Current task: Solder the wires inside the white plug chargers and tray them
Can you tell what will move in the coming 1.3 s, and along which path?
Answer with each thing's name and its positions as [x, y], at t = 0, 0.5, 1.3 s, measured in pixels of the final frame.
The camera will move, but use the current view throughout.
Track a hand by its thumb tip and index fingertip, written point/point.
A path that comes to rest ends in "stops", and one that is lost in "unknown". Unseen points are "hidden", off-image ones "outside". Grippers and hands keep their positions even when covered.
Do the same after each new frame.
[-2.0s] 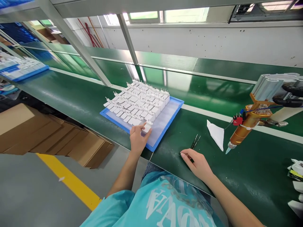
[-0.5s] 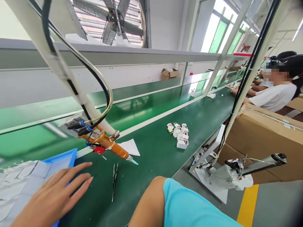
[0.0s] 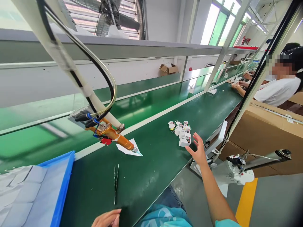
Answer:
large bunch of white chargers: [185, 137] [183, 138] [179, 144]
right hand: [186, 146]/[194, 134] [180, 146]/[189, 128] [185, 124]/[182, 122]

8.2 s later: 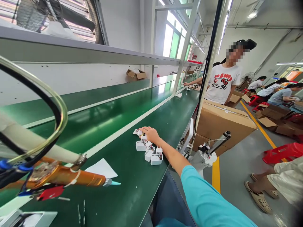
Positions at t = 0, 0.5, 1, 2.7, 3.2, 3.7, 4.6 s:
large bunch of white chargers: [151, 152] [151, 152] [151, 152] [147, 148] [199, 140] [276, 127] [284, 109]
small bunch of white charger parts: [139, 132] [148, 128] [158, 122] [154, 123] [160, 135] [283, 192] [293, 140]
right hand: [141, 136]/[139, 129] [147, 130]/[148, 127] [160, 119]/[157, 123] [155, 121]/[153, 124] [160, 130]/[157, 138] [291, 189]/[272, 193] [296, 136]/[288, 141]

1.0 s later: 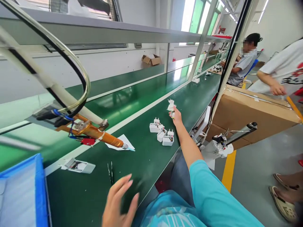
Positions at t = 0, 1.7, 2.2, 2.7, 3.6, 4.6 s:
large bunch of white chargers: [162, 133] [160, 131] [212, 128] outside outside [291, 79]
small bunch of white charger parts: [171, 108] [168, 108] [173, 119] outside outside [297, 99]
left hand: [143, 189]/[141, 172] [161, 139]/[159, 123] unknown
right hand: [174, 105]/[171, 108] [169, 106]/[166, 110] [173, 114]/[170, 122] outside/[302, 197] outside [297, 95]/[291, 102]

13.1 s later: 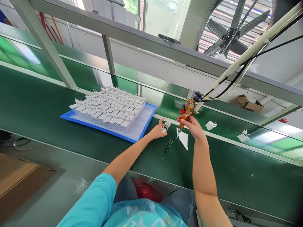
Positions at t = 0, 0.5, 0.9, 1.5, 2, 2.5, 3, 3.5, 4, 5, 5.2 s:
orange glue dispenser gun: [187, 112] [187, 110] [185, 109] [177, 112] [167, 121] [168, 121] [169, 121] [168, 122] [170, 122] [173, 117] [173, 118]
white plug charger with wires: [165, 127] [161, 133] [161, 137] [155, 142] [147, 154] [150, 154] [151, 154] [154, 156] [156, 155] [143, 155] [143, 155]
left hand: [166, 133]/[165, 119] [164, 133]/[162, 124] [160, 134]/[162, 134] [155, 146]/[154, 140] [151, 158]/[148, 152] [153, 159]/[150, 151] [153, 159]/[151, 152] [158, 159]/[154, 154] [162, 159]/[156, 152] [145, 153]/[143, 152] [145, 155]/[143, 152]
right hand: [181, 119]/[181, 117] [180, 115]/[182, 113] [177, 115]/[180, 112] [164, 118]/[168, 116] [148, 130]/[157, 130] [153, 130]/[157, 131] [151, 130]/[156, 126] [147, 132]/[156, 138] [151, 133]/[153, 131] [159, 123]/[163, 120] [160, 123]/[164, 119]

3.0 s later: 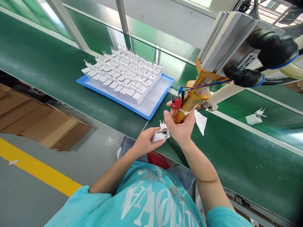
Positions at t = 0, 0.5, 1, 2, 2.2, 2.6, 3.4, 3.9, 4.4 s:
orange glue dispenser gun: [190, 102] [190, 104] [192, 103] [199, 97] [199, 99] [202, 96] [204, 94] [204, 90] [220, 94]
white plug charger with wires: [161, 134] [165, 136] [167, 137] [153, 134] [154, 133] [153, 127] [154, 130] [155, 126] [159, 103]
left hand: [164, 140]/[162, 132] [169, 140]/[165, 135] [173, 142]/[168, 133] [156, 134]/[153, 130] [156, 135]/[154, 130] [157, 128]/[156, 121] [157, 133]/[159, 128] [155, 120]/[156, 117] [155, 94]/[161, 99]
right hand: [164, 110]/[171, 106] [158, 113]/[169, 122] [164, 114]/[166, 112] [176, 103]/[182, 99] [178, 102]/[184, 97] [180, 101]/[188, 99] [182, 100]/[190, 98] [187, 99]/[189, 97] [204, 101]/[204, 101]

